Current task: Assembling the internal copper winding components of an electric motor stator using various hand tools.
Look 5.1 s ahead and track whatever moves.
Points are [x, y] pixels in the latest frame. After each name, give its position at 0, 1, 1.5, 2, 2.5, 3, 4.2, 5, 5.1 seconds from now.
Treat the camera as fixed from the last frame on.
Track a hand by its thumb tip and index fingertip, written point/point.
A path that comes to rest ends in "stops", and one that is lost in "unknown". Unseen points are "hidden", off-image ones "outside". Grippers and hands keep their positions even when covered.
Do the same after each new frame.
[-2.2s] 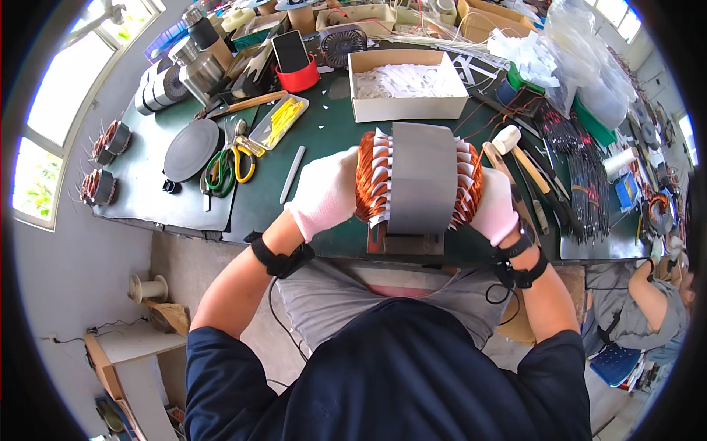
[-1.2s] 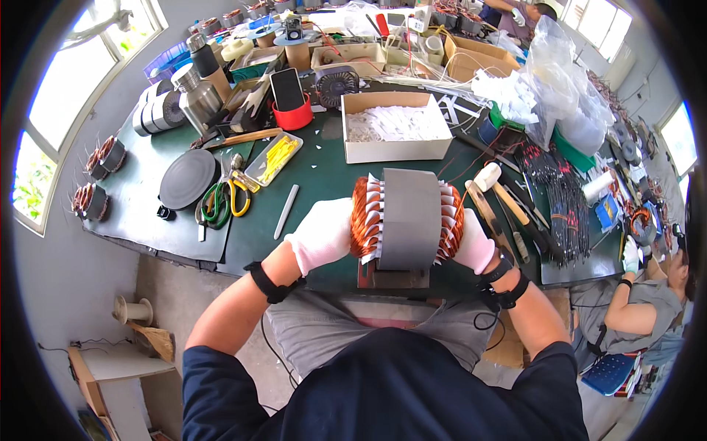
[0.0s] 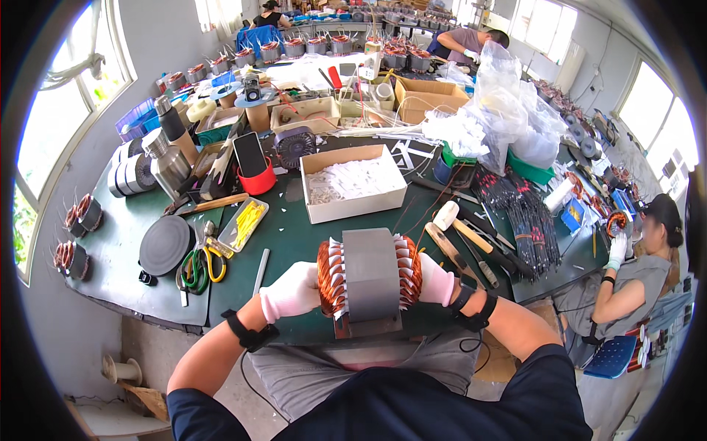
left hand: [335, 298]/[336, 285] [309, 299]/[309, 294] [310, 178]/[313, 174] [316, 172]/[325, 171] [313, 176]/[321, 174] [314, 168]/[319, 168] [351, 243]/[399, 242] [324, 216]/[348, 186] [315, 210]/[330, 172]
right hand: [391, 270]/[384, 272] [389, 272]/[383, 270] [388, 272]/[382, 273] [391, 281]/[384, 276] [395, 260]/[392, 260] [402, 246]/[407, 247] [394, 272]/[382, 265] [403, 258]/[395, 258] [411, 255]/[405, 256]

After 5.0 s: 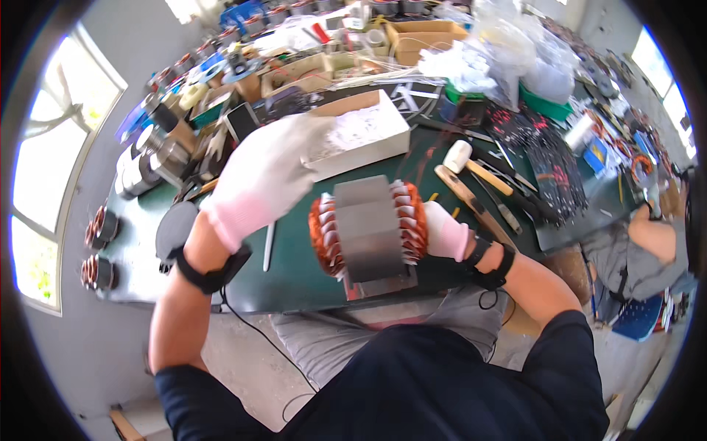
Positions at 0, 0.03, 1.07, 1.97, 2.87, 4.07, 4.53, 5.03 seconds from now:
copper-wound motor stator: [368, 229] [372, 227] [345, 228] [359, 234] [366, 232] [397, 225] stops
left hand: [312, 172]/[332, 136] [302, 168]/[311, 125] [312, 240]/[315, 210] [320, 213]/[324, 206] [335, 243]/[338, 212] [353, 230]/[353, 207] [349, 232]/[350, 209] [346, 229]/[344, 209]
right hand: [410, 207]/[401, 208] [418, 203]/[411, 205] [378, 236]/[375, 228] [395, 205]/[392, 203] [408, 184]/[403, 197] [414, 243]/[402, 258] [424, 245]/[404, 260] [421, 213]/[396, 224]

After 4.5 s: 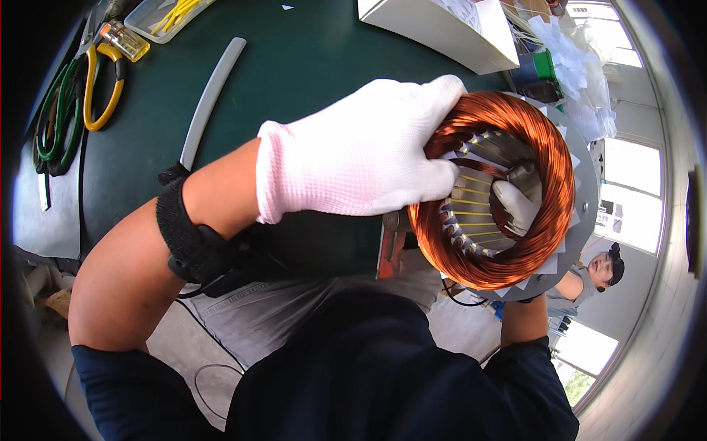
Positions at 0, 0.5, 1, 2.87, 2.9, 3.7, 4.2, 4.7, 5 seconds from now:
copper-wound motor stator: [506, 194] [487, 188] [428, 165] [384, 147] [383, 148] [343, 137] [346, 138] [359, 142] [361, 141]
left hand: [440, 163]/[449, 120] [438, 155]/[439, 113] [371, 128]/[387, 105] [318, 141]/[346, 92] [320, 143]/[347, 96] [280, 124]/[311, 83] [284, 119]/[318, 75] [302, 126]/[329, 73] [306, 129]/[332, 84]
right hand: [475, 212]/[450, 223] [497, 176]/[458, 167] [482, 193]/[492, 167] [495, 188]/[507, 179] [498, 191]/[510, 181] [492, 188]/[507, 177] [492, 188]/[508, 177] [494, 187]/[510, 176] [528, 143]/[539, 131]

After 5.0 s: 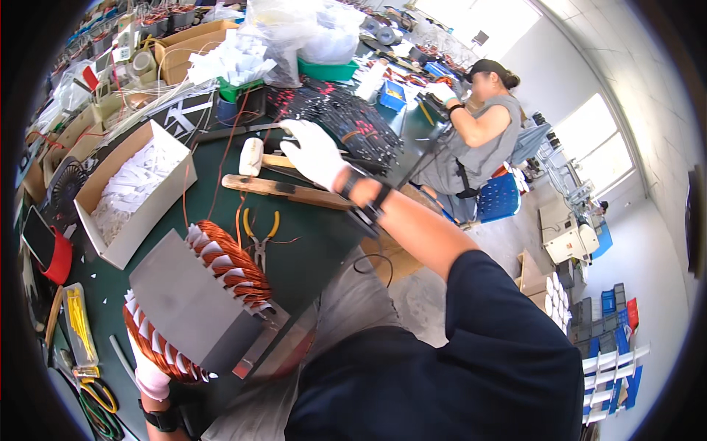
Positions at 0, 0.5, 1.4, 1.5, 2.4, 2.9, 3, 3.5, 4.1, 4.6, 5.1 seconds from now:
copper-wound motor stator: [198, 301] [200, 300] [199, 298] [199, 297] [195, 295] [205, 293] [204, 293] [221, 285] [206, 281] stops
black-handled pointed knife: hidden hidden [276, 146] [278, 145] [287, 180] [289, 195] [299, 203] [312, 219] [250, 225] [259, 222] [260, 218]
left hand: [171, 330]/[155, 299] [171, 326]/[146, 294] [173, 324]/[148, 291] [168, 321]/[146, 290] [166, 325]/[144, 295] [181, 319]/[157, 281] [178, 317]/[155, 282] [184, 310]/[172, 274] [185, 301]/[168, 278] stops
right hand: [284, 146]/[284, 125] [279, 145]/[279, 137] [279, 147]/[280, 140] [279, 148]/[281, 139] [305, 219]/[293, 205] [315, 221]/[302, 190] [324, 227]/[312, 202] [335, 228]/[321, 206] [317, 212]/[290, 216] [342, 199]/[337, 193] [334, 210]/[326, 210]

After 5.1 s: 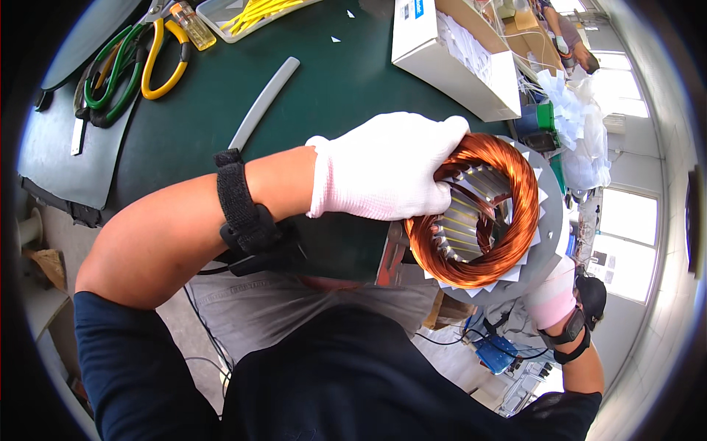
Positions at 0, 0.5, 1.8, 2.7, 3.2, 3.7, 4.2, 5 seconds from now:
copper-wound motor stator: [485, 215] [483, 213] [489, 219] [485, 216] [486, 219] [486, 214] [488, 218] [473, 223]
black-handled pointed knife: [477, 200] [476, 197] [490, 215] [483, 206] [482, 206] [479, 202] [477, 199] [463, 203]
left hand: [437, 187]/[443, 147] [438, 185]/[442, 148] [439, 183]/[447, 152] [442, 181]/[452, 153] [443, 184]/[457, 153] [448, 182]/[459, 148] [442, 179]/[460, 150] [425, 182]/[446, 155]
right hand: [521, 267]/[517, 260] [525, 268]/[520, 258] [535, 274]/[538, 256] [530, 275]/[533, 265] [517, 269]/[513, 259] [532, 278]/[538, 267] [526, 276]/[528, 266] [489, 217]/[469, 176]

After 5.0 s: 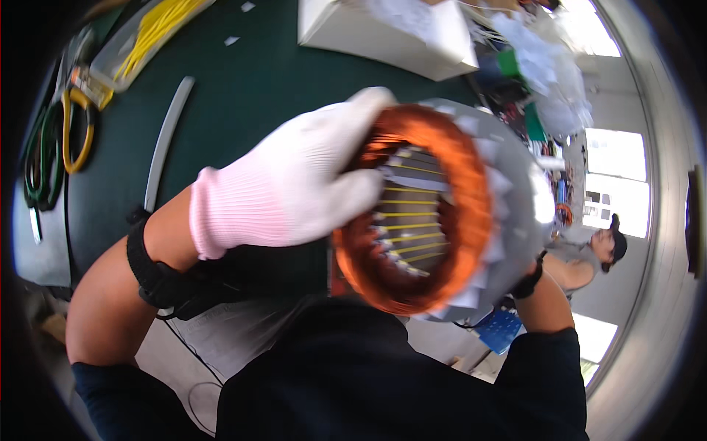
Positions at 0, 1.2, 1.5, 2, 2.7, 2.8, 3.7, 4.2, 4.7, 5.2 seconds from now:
copper-wound motor stator: [436, 209] [240, 127] [179, 147] [163, 167] [145, 176] [146, 176] [217, 152] [267, 142] [315, 136] [326, 138]
black-handled pointed knife: [425, 183] [466, 171] stops
slim flat metal tool: hidden [476, 176] [501, 193] [427, 121] [472, 202] [472, 199] [453, 188] [490, 217] [506, 230] [522, 229]
left hand: [368, 173]/[390, 132] [168, 203]/[166, 161] [124, 200]/[129, 161] [87, 209]/[88, 167] unknown
right hand: [459, 195]/[430, 148] [480, 190]/[481, 188] [501, 199]/[506, 195] [422, 182]/[406, 159] [475, 217]/[474, 200] [475, 214]/[473, 198] [455, 201]/[446, 195] [400, 196]/[403, 177] [504, 260]/[511, 239] [515, 257]/[527, 240]

